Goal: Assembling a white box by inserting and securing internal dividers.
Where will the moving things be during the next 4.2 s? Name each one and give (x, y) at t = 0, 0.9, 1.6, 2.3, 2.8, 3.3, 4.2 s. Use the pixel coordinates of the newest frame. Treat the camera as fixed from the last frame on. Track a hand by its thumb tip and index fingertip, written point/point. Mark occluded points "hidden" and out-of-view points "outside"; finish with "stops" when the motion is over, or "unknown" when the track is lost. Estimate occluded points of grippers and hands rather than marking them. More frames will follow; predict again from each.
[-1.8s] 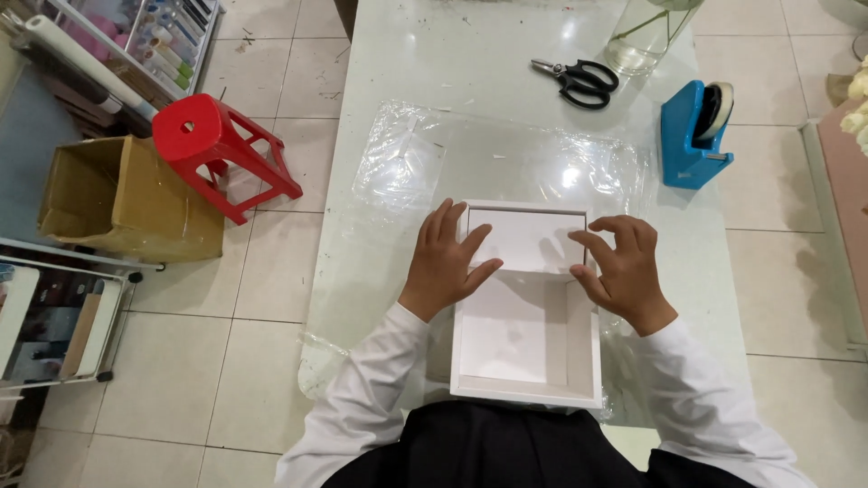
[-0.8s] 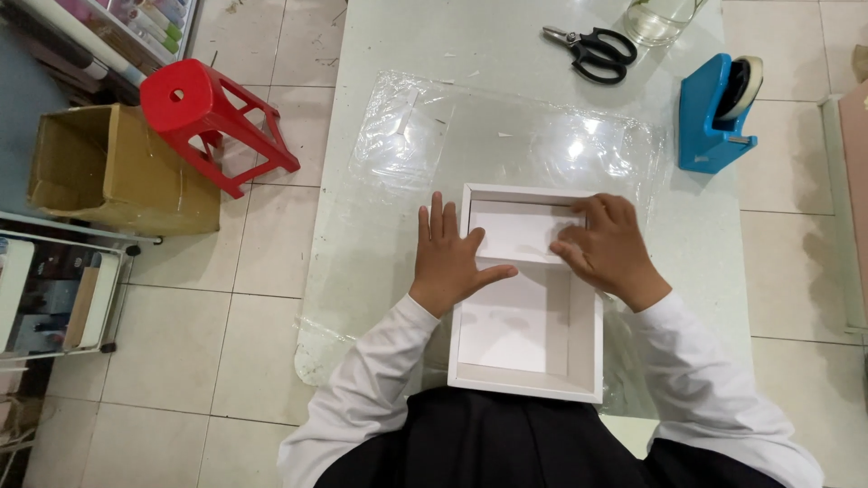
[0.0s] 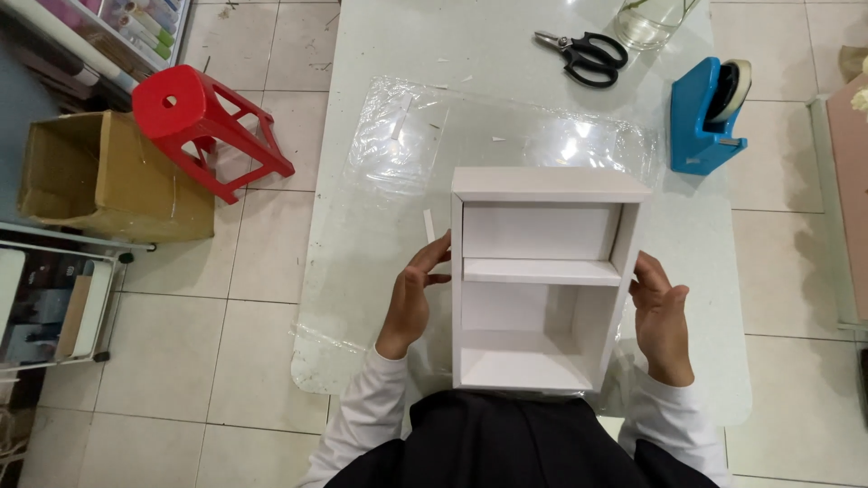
white open box with divider: (540, 282) (582, 295) (582, 286) (566, 283) (564, 288) (567, 287) (577, 289)
left hand: (402, 265)/(451, 230) (477, 347)/(497, 308) (500, 348)/(488, 307) (516, 357)/(487, 301) (478, 303)/(454, 262) (480, 306)/(458, 264) (454, 285)/(470, 249)
right hand: (695, 287)/(617, 249) (591, 234)/(586, 194) (631, 236)/(625, 199) (665, 285)/(657, 267) (738, 125)/(722, 133) (730, 150)/(728, 151) (699, 287)/(714, 260)

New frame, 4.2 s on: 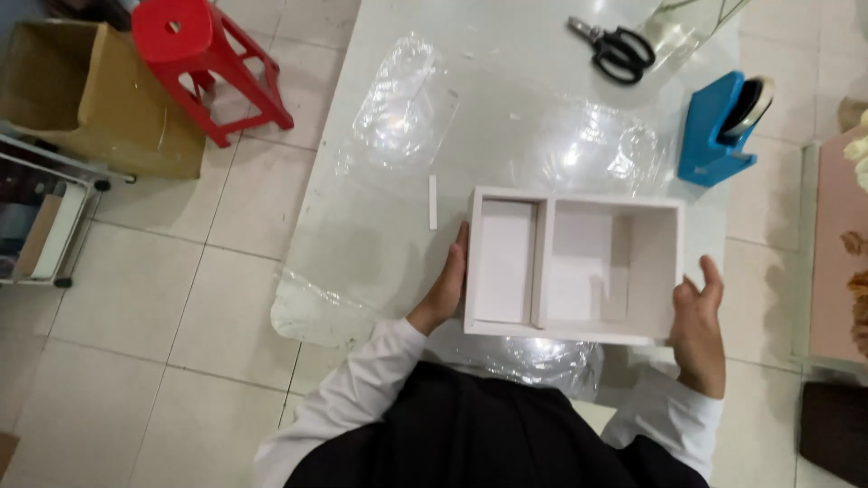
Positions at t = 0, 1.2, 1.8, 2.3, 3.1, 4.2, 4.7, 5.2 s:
white open box with divider: (574, 266) (586, 199) (581, 200) (590, 201) (606, 206) stops
left hand: (454, 242)/(474, 212) (494, 189)/(461, 162) (486, 185)/(462, 164) (493, 195)/(467, 171) (511, 223)/(476, 195) (512, 220)/(496, 197) stops
right hand: (692, 278)/(708, 257) (693, 233)/(738, 206) (684, 231)/(722, 203) (701, 263)/(693, 259) (528, 292)/(527, 285) (518, 257)/(529, 254) (516, 251)/(519, 246) (515, 248)/(514, 239)

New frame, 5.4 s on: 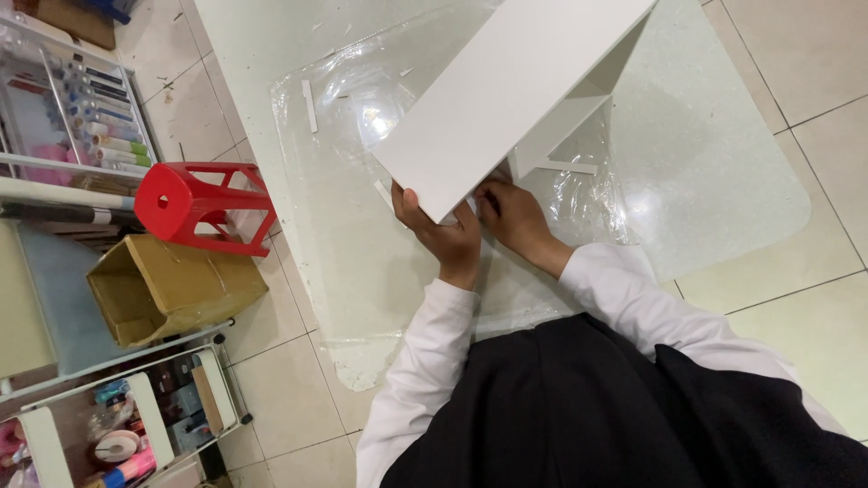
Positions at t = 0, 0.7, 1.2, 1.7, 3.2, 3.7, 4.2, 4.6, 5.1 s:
white open box with divider: (513, 100) (515, 101) (515, 101) (514, 101) (514, 97) (520, 103) (457, 85) (452, 162) (448, 155)
left hand: (452, 187)/(407, 189) (450, 189)/(409, 191) (450, 190)/(410, 191) (449, 190)/(410, 191) (476, 198)/(408, 189) (526, 203)/(452, 68) (434, 213)/(355, 164) (521, 236)/(529, 217) (487, 225)/(481, 204)
right hand: (482, 200)/(477, 192) (485, 205)/(472, 192) (489, 209)/(477, 194) (512, 213)/(494, 194) (493, 221)/(491, 205) (512, 214)/(511, 201) (555, 188)/(542, 167) (561, 132)/(551, 51) (556, 99)/(533, 41)

